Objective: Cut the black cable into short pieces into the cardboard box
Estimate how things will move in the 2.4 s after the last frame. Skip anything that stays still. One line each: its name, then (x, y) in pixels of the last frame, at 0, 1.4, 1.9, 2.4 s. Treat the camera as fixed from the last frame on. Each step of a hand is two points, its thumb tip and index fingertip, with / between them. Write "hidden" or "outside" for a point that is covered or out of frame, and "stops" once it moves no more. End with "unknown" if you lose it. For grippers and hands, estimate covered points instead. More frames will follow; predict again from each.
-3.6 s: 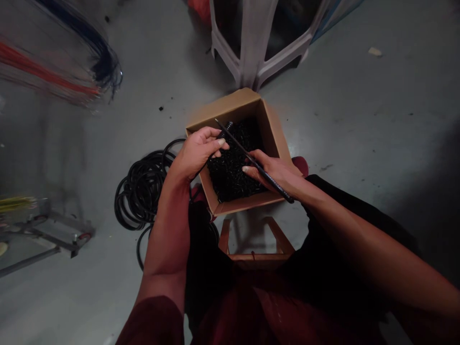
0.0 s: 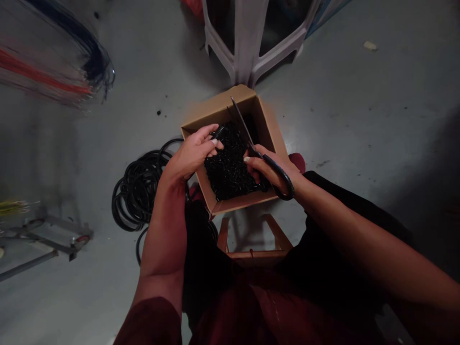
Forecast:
left hand: (218, 142)/(223, 129) (218, 136)/(215, 132) (216, 136)/(218, 138) (217, 132)/(217, 134)
right hand: (244, 160)/(247, 161) (240, 167)/(245, 167) (243, 168)/(246, 171) (244, 168)/(242, 168)

